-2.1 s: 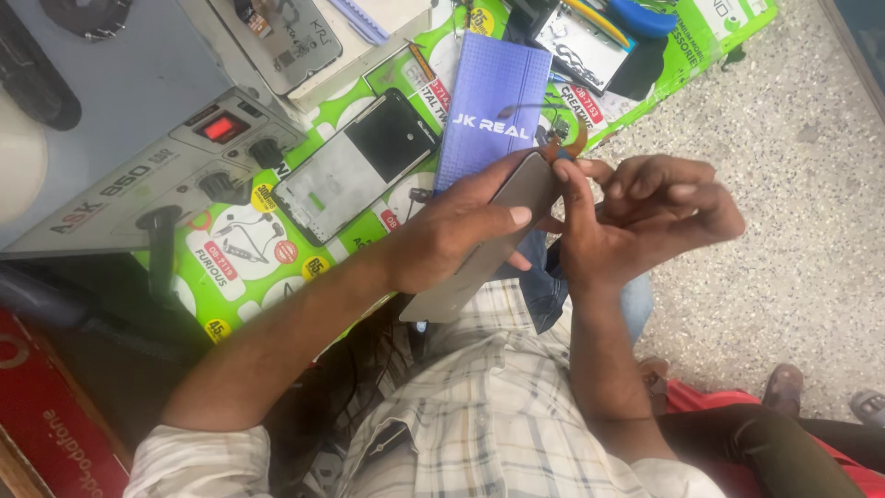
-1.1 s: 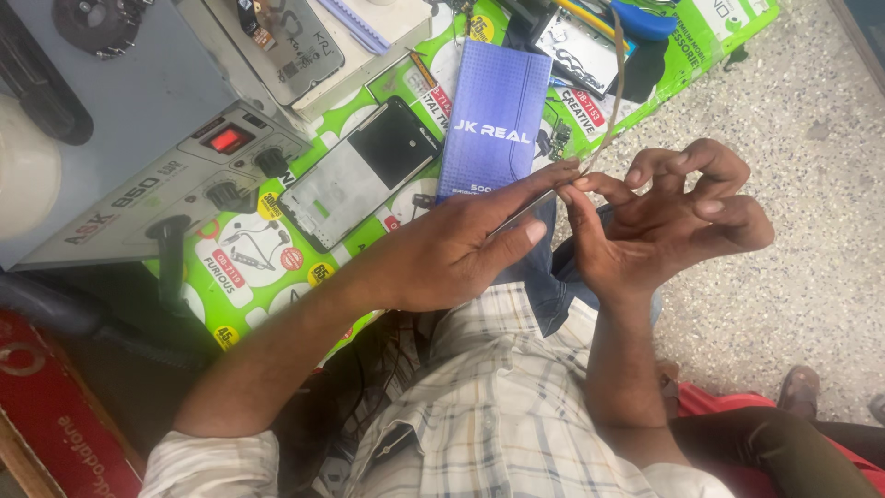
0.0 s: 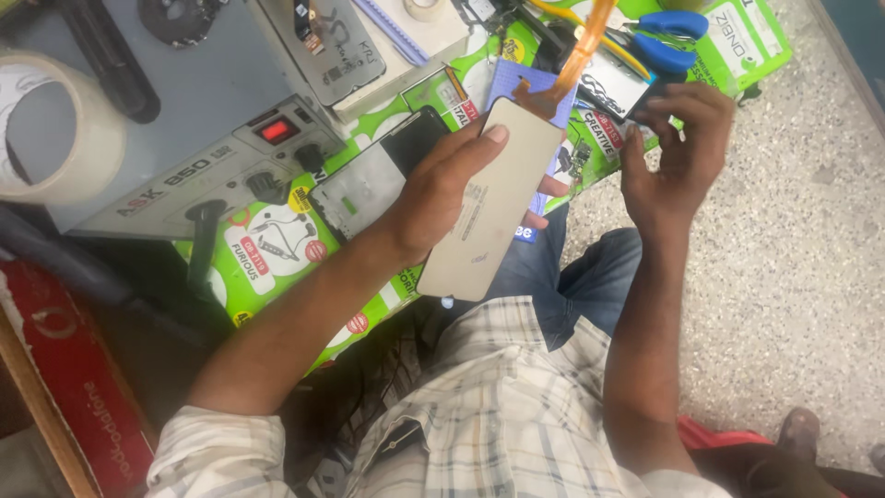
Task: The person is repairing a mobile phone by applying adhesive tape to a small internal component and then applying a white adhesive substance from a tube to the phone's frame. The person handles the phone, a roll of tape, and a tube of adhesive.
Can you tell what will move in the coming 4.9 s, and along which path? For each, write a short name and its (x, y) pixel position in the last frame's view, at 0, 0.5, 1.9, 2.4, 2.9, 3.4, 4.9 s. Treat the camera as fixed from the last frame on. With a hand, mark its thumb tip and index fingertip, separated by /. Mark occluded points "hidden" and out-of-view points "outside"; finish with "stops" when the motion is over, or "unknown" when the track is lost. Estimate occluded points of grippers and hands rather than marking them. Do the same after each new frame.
phone display panel with flex cable: (494, 202) (494, 199) (506, 242) (509, 251) (508, 255) (512, 252) (501, 268)
left hand: (501, 127)/(554, 130) (513, 146)/(551, 133) (519, 157)/(578, 179) (533, 170)/(581, 194) (537, 175)/(589, 196) (532, 172)/(578, 217) (550, 227)/(603, 184)
right hand: (628, 132)/(659, 108) (635, 138)/(632, 126) (557, 216)/(580, 224) (563, 226)/(626, 249) (561, 228)/(622, 251) (566, 231)/(641, 243) (551, 242)/(594, 276)

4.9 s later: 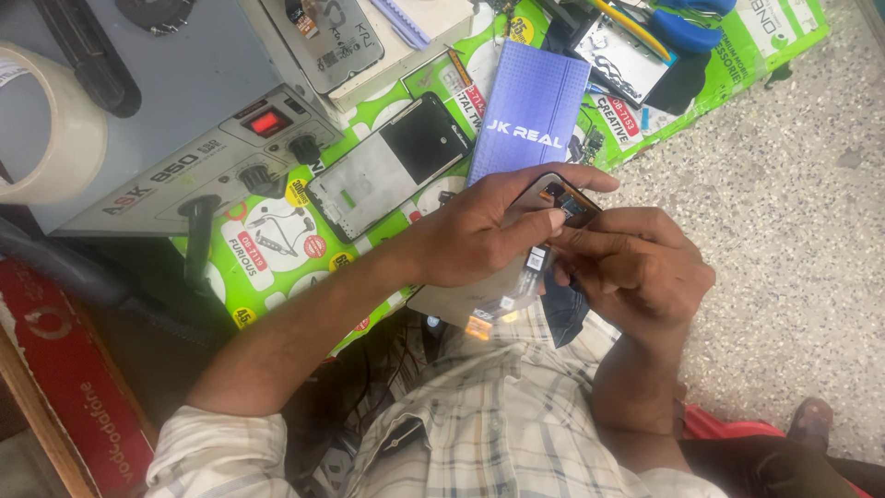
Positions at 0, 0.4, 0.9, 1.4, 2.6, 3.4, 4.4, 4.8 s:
phone display panel with flex cable: (503, 266) (508, 249) (500, 267) (498, 279) (493, 282) (493, 280) (492, 283) (510, 247)
left hand: (555, 223)/(612, 177) (536, 214)/(580, 169) (544, 233)/(595, 160) (547, 239)/(593, 179) (561, 244)/(588, 175) (538, 248)/(576, 180) (541, 243)/(561, 179) (538, 225)/(588, 136)
right hand: (556, 238)/(602, 274) (562, 272)/(611, 288) (588, 216)/(583, 196) (575, 222)/(582, 218) (557, 213)/(569, 200) (613, 169)/(578, 207) (587, 180)/(585, 181) (628, 205)/(610, 196)

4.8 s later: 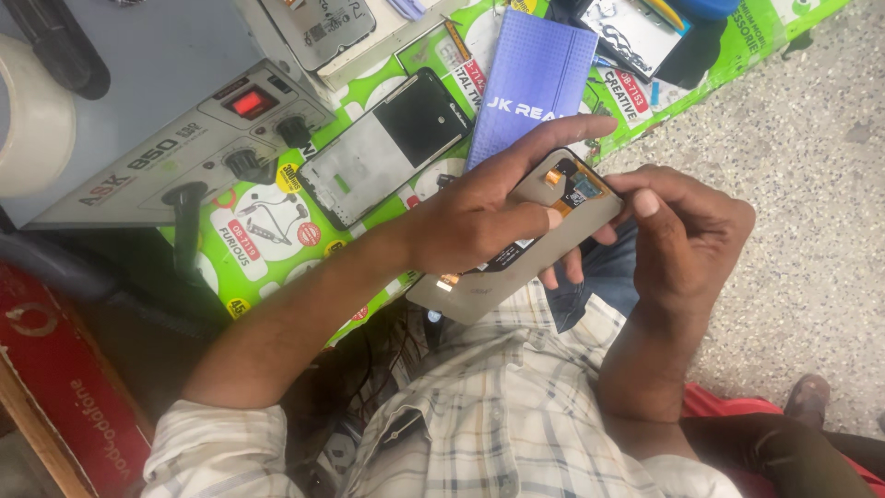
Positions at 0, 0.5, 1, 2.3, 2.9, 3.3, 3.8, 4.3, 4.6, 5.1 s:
phone display panel with flex cable: (514, 241) (519, 236) (508, 249) (544, 236) (500, 259) (500, 263) (501, 268) (505, 261) (510, 249) (476, 188)
left hand: (546, 220)/(605, 122) (543, 147)/(602, 120) (543, 163)/(604, 138) (557, 194)/(590, 136) (538, 154)/(590, 142) (545, 156)/(588, 139) (551, 164)/(593, 150) (550, 151)/(590, 141) (544, 133)/(587, 132) (495, 70)/(560, 117)
right hand: (643, 197)/(623, 187) (622, 193)/(626, 169) (584, 201)/(608, 180) (582, 201)/(598, 180) (578, 202)/(596, 183) (567, 206)/(586, 187) (577, 196)/(592, 188) (576, 201)/(589, 186) (574, 192)/(587, 175) (550, 186)/(557, 135)

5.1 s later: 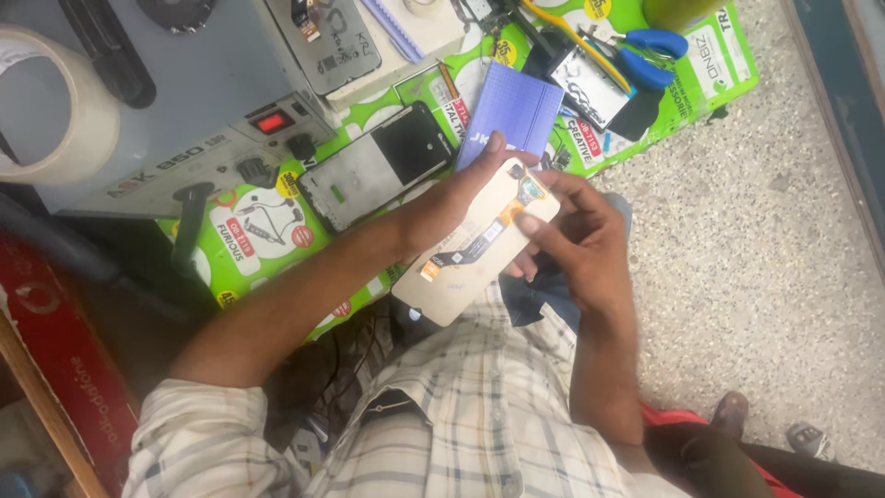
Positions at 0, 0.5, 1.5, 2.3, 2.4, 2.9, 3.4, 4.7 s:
phone display panel with flex cable: (476, 242) (588, 126) (523, 124) (594, 77) stops
small white tape roll: hidden outside outside outside outside (588, 144) (572, 160) (589, 149)
left hand: (491, 133)/(539, 165) (514, 136)/(511, 104) (453, 171)/(455, 120) (451, 188)/(458, 130) (457, 198)/(460, 126) (541, 173)/(532, 100) (567, 177)/(562, 146) (569, 178)/(589, 152)
right hand: (526, 222)/(535, 180) (622, 95)/(636, 62) (555, 132)/(583, 80) (492, 21)/outside (490, 18)/outside (608, 165)/(599, 149) (585, 184)/(592, 166) (601, 191)/(710, 202)

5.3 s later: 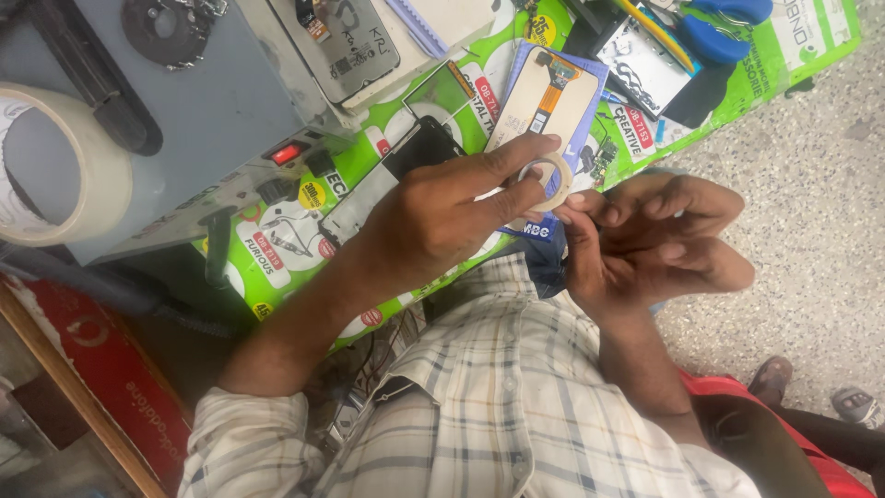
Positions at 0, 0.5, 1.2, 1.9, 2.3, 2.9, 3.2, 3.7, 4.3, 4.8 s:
small white tape roll: (543, 181) (536, 175) (532, 166) (534, 190) (514, 199) (494, 183) (480, 180) (491, 186) (492, 190) (479, 212)
short strip of white tape: hidden hidden hidden hidden (561, 204) (563, 193) (548, 190) (560, 190) (570, 205) (563, 228)
left hand: (528, 208)/(535, 180) (520, 205)/(531, 177) (517, 189)/(519, 169) (539, 228)/(521, 196) (517, 227)/(493, 199) (521, 193)/(526, 183) (509, 182)/(508, 182) (520, 191)/(514, 189) (523, 194)/(530, 194) (516, 209)/(521, 202)
right hand: (572, 202)/(673, 242) (562, 199)/(683, 225) (561, 189)/(651, 199) (576, 206)/(660, 202) (579, 199)/(656, 193) (602, 193)/(661, 176) (586, 197)/(651, 180) (602, 189)/(670, 178) (606, 207)/(697, 230) (594, 240)/(686, 265)

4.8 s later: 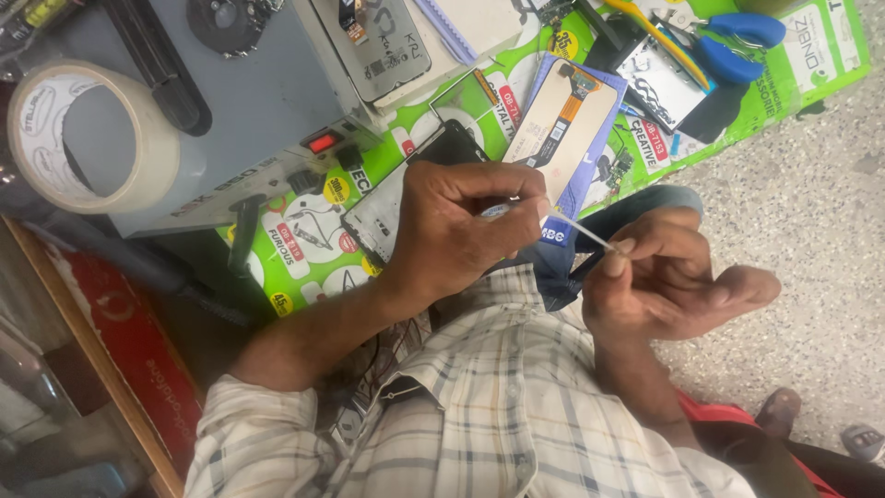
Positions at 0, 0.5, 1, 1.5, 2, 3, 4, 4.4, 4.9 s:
small white tape roll: (501, 210) (504, 200) (508, 211) (518, 217) (516, 213) (521, 219) (446, 75) (462, 12) hidden
short strip of white tape: (582, 230) (583, 195) (585, 224) (566, 224) (577, 214) (584, 238) (623, 192) (650, 204) (657, 206)
left hand: (537, 209)/(542, 202) (541, 198)/(551, 188) (543, 219)/(545, 209) (553, 227)/(547, 217) (550, 219)/(542, 216) (560, 234)/(549, 229) (446, 111)/(433, 57) (446, 29)/(436, 5) outside
right hand: (612, 243)/(702, 271) (661, 200)/(710, 187) (584, 237)/(590, 204) (573, 223)/(579, 221) (619, 211)/(587, 193) (550, 225)/(575, 216) (679, 186)/(630, 179) (703, 201)/(660, 189) (705, 208)/(665, 192)

